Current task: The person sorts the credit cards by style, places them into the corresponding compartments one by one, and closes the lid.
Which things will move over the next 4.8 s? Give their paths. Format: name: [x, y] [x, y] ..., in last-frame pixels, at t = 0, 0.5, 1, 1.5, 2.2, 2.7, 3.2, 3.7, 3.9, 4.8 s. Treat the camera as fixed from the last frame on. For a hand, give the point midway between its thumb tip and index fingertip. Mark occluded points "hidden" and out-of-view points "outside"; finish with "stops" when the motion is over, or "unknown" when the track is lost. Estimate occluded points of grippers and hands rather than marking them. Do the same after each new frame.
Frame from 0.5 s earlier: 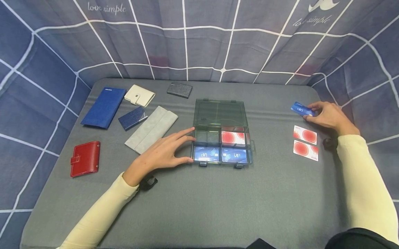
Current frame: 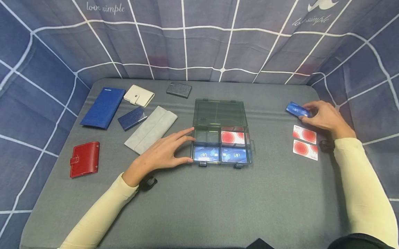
blue VIP card: [298, 111] [286, 111] [270, 116] [251, 123] [226, 142] [214, 150] [208, 151] stops
right hand: [303, 112] [292, 113] [276, 117] [256, 124] [229, 143] [217, 150] [211, 152] [208, 152] [208, 152] [234, 142]

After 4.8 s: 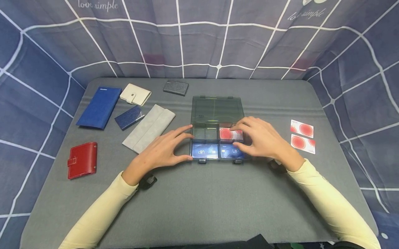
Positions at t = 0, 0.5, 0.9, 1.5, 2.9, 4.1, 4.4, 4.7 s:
red and white card: [302, 129] [302, 129] [302, 129] [302, 129] [300, 129] [263, 122] [252, 123] [243, 125]
right hand: [232, 138] [267, 127] [285, 127] [303, 130] [305, 131] [268, 122] [257, 123] [247, 125]

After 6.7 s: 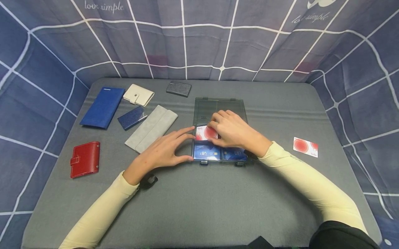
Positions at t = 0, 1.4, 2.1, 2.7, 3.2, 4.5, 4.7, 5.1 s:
red and white card: [305, 147] [305, 147] [305, 147] [305, 147] [304, 147] [301, 144] [297, 141] [281, 137]
right hand: [209, 133] [221, 130] [259, 130] [283, 140] [300, 146] [305, 147] [301, 145] [284, 139]

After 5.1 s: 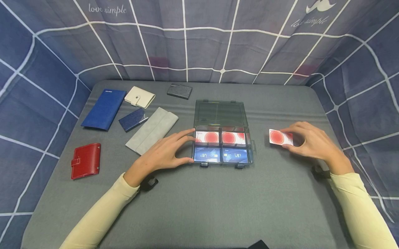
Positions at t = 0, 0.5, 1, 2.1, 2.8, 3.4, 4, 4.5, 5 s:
red and white card: [281, 138] [262, 132] [238, 131] [214, 133] [209, 134] stops
left hand: [193, 151] [193, 151] [193, 151] [193, 151] [193, 151] [193, 151] [193, 150] [193, 142] [199, 125]
right hand: [284, 141] [265, 134] [240, 133] [215, 134] [210, 135] [207, 135] [215, 132] [228, 126] [238, 121]

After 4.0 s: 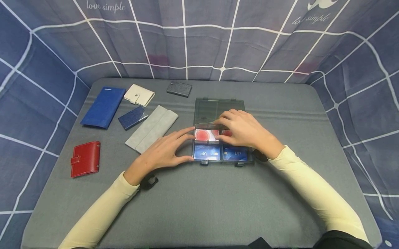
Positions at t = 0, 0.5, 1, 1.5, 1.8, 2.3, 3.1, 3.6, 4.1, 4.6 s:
translucent green card box lid: [219, 111] [219, 111] [219, 111] [220, 111] [221, 107] [225, 104] [224, 123] [224, 136] [224, 142] [224, 143]
left hand: [193, 149] [193, 141] [199, 123] [202, 110] [200, 106] [194, 103] [197, 125] [199, 149] [199, 159] [201, 159]
right hand: [215, 131] [228, 125] [238, 119] [238, 116] [244, 110] [257, 106] [260, 126] [258, 146] [253, 156] [252, 157]

